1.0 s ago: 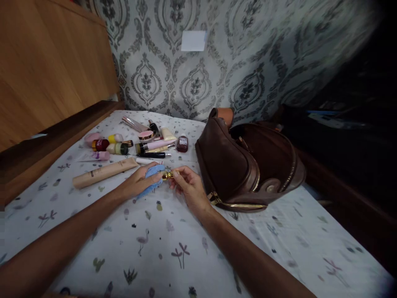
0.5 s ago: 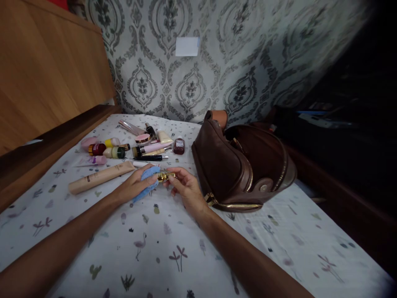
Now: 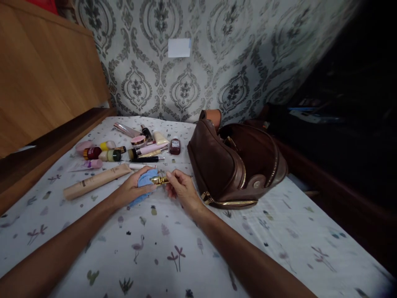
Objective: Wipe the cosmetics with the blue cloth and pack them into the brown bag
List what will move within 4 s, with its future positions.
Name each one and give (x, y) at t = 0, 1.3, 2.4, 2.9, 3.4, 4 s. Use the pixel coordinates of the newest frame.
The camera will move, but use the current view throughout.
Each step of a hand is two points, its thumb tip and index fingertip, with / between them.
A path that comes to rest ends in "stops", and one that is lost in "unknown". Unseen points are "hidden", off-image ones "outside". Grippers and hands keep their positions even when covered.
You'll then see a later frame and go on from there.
blue cloth: (146, 181) (188, 158) (170, 174) (171, 180) stops
small clear bottle with ornate gold cap: (158, 180) (222, 155) (235, 120) hidden hidden hidden
left hand: (157, 185)/(158, 172) (213, 163)/(201, 152) (176, 173)/(173, 169) (170, 179)/(173, 174) stops
right hand: (165, 171)/(169, 183) (282, 140)/(252, 147) (239, 114)/(235, 115) (224, 129)/(217, 126) (227, 129)/(220, 128) (220, 129)/(214, 131)

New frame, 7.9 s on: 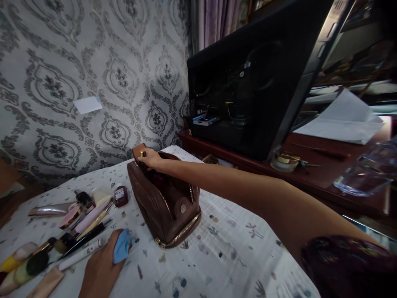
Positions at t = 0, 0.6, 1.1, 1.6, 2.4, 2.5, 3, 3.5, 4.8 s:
blue cloth: (122, 246) (123, 246) (124, 246) (115, 228) outside outside hidden hidden (84, 292)
small clear bottle with ornate gold cap: (143, 155) (146, 164) (143, 159) (149, 170) stops
dark bottle with smooth gold cap: (45, 246) (45, 246) (45, 246) (45, 246) (45, 246) (45, 246) hidden hidden (92, 268)
left hand: (120, 245)/(125, 235) (118, 249)/(124, 235) (117, 252)/(124, 234) (114, 247)/(117, 236) outside outside (42, 243)/(50, 244) unknown
right hand: (138, 159)/(138, 157) (149, 166)/(144, 163) (139, 157)/(139, 161) (87, 281)/(90, 282) (95, 279)/(100, 276) (97, 278)/(100, 277) (106, 275)/(104, 274) (105, 248)/(108, 248) (107, 269)/(98, 265)

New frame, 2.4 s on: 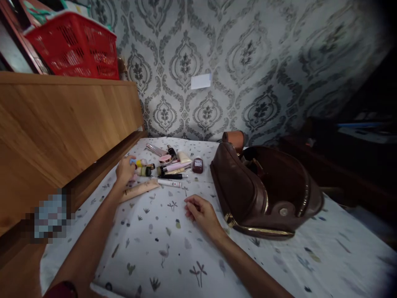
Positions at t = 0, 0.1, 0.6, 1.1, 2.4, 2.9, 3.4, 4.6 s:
blue cloth: (133, 161) (134, 161) hidden hidden (179, 203) hidden hidden (187, 202)
dark bottle with smooth gold cap: (150, 167) (150, 167) hidden hidden (174, 195) (175, 198) (184, 198) (184, 205)
left hand: (132, 162)/(136, 159) (136, 161)/(138, 158) (155, 164)/(156, 167) unknown
right hand: (185, 202)/(184, 203) (186, 203)/(184, 204) (186, 206)/(185, 204) (200, 190)/(191, 192) (192, 203)/(186, 196) (192, 200)/(193, 201) (199, 190)/(201, 199) (188, 209)/(192, 215)

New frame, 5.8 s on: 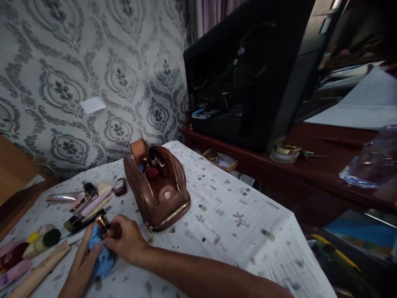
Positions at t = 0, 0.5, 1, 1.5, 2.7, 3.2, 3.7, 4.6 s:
blue cloth: (96, 257) (107, 246) (103, 248) (102, 245) (105, 245) stops
dark bottle with smooth gold cap: (105, 227) (114, 219) (113, 222) (102, 189) hidden hidden hidden hidden
right hand: (102, 245)/(108, 234) (104, 237)/(110, 226) (106, 241)/(109, 224) (100, 205)/(100, 191) (154, 170)/(152, 168) unknown

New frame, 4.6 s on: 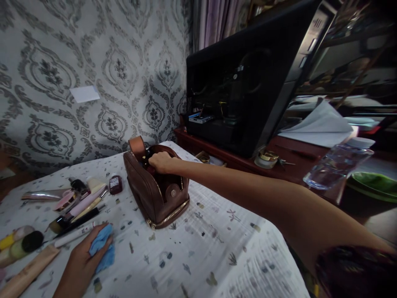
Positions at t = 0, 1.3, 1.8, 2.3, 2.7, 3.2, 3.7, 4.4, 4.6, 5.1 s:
blue cloth: (103, 246) (103, 246) (104, 246) (100, 251) (97, 255) hidden hidden hidden (36, 239) (36, 245)
pale green bottle with dark green cap: (24, 245) (24, 245) (24, 245) (24, 245) (24, 245) (26, 244) (27, 243) (35, 238) (36, 238) (38, 236)

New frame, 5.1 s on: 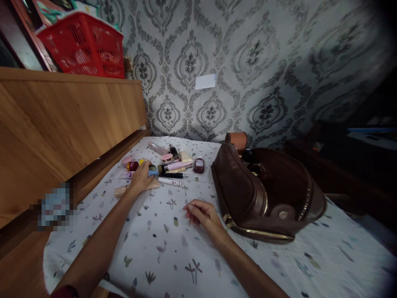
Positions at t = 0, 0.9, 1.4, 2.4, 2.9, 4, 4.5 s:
blue cloth: (153, 173) (189, 200) (188, 196) (187, 200) (183, 196) (193, 199) (183, 201)
pale green bottle with dark green cap: (153, 169) (192, 194) (193, 193) (189, 207) (185, 204) (188, 204) (189, 199)
left hand: (151, 174)/(153, 165) (186, 201)/(191, 190) (188, 197)/(191, 192) (191, 205)/(190, 201) (188, 203)/(185, 193) (190, 200)/(194, 191) (187, 186)/(188, 188)
right hand: (185, 204)/(184, 212) (195, 197)/(190, 191) (196, 197)/(193, 190) (184, 218)/(194, 187) (182, 217)/(191, 189) (182, 215)/(188, 197) (183, 209)/(189, 194)

